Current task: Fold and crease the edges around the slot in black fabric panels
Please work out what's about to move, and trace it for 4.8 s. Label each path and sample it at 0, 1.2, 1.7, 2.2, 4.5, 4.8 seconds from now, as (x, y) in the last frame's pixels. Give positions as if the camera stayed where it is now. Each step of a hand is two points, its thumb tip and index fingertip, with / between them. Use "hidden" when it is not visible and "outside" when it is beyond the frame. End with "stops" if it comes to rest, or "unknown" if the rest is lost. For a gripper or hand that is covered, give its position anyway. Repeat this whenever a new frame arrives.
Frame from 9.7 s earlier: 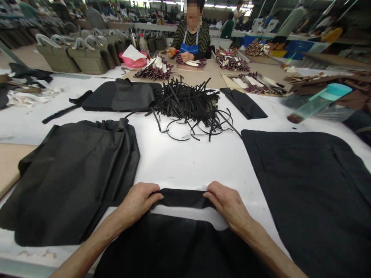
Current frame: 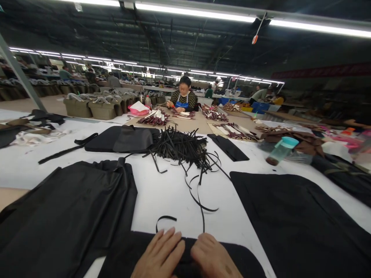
thin black strip: hidden hidden outside outside (188, 275) (186, 275)

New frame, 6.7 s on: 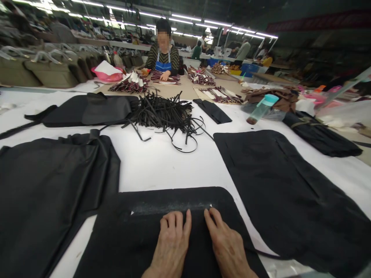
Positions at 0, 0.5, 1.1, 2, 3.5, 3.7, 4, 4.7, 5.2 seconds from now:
thin black strip: (265, 254) hidden hidden (220, 229) (176, 205) stops
left hand: (178, 230)/(189, 210) (176, 235)/(175, 215) (124, 238)/(137, 223) (168, 246)/(178, 250) (127, 206)/(128, 213) (126, 207)/(127, 214) (127, 209)/(137, 206) (132, 224)/(157, 205) unknown

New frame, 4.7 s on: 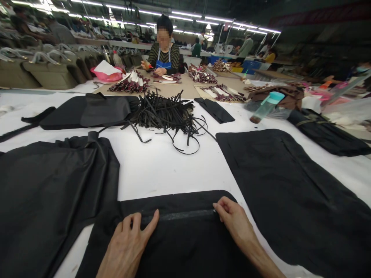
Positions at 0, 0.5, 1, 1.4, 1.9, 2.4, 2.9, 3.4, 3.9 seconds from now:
thin black strip: (180, 208) (178, 208) (178, 208) (180, 209) (170, 211) hidden hidden hidden hidden
right hand: (214, 203)/(221, 215) (216, 202)/(221, 214) (217, 204)/(221, 213) (220, 203)/(221, 208) (200, 220)/(190, 208) (195, 224)/(179, 209) (214, 223)/(200, 209) (216, 220)/(203, 208) (218, 213)/(209, 201)

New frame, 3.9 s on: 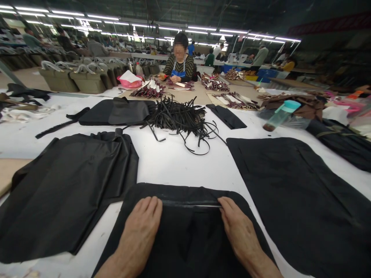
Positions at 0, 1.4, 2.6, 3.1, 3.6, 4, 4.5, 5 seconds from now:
black fabric panel with slot: (187, 239) (185, 237) (194, 242) (194, 245) (193, 237) (192, 238) (197, 237) (182, 237)
left hand: (149, 216)/(161, 203) (182, 233)/(188, 221) (188, 222)/(198, 212) (197, 215)/(208, 209) (197, 215)/(205, 212) (200, 215)/(207, 211) (199, 213)/(209, 213) (154, 212)/(164, 209)
right hand: (226, 209)/(218, 198) (204, 221)/(194, 214) (200, 188)/(202, 195) (212, 186)/(206, 188) (215, 178)/(211, 178) (204, 177)/(205, 184) (223, 204)/(212, 195) (214, 214)/(206, 218)

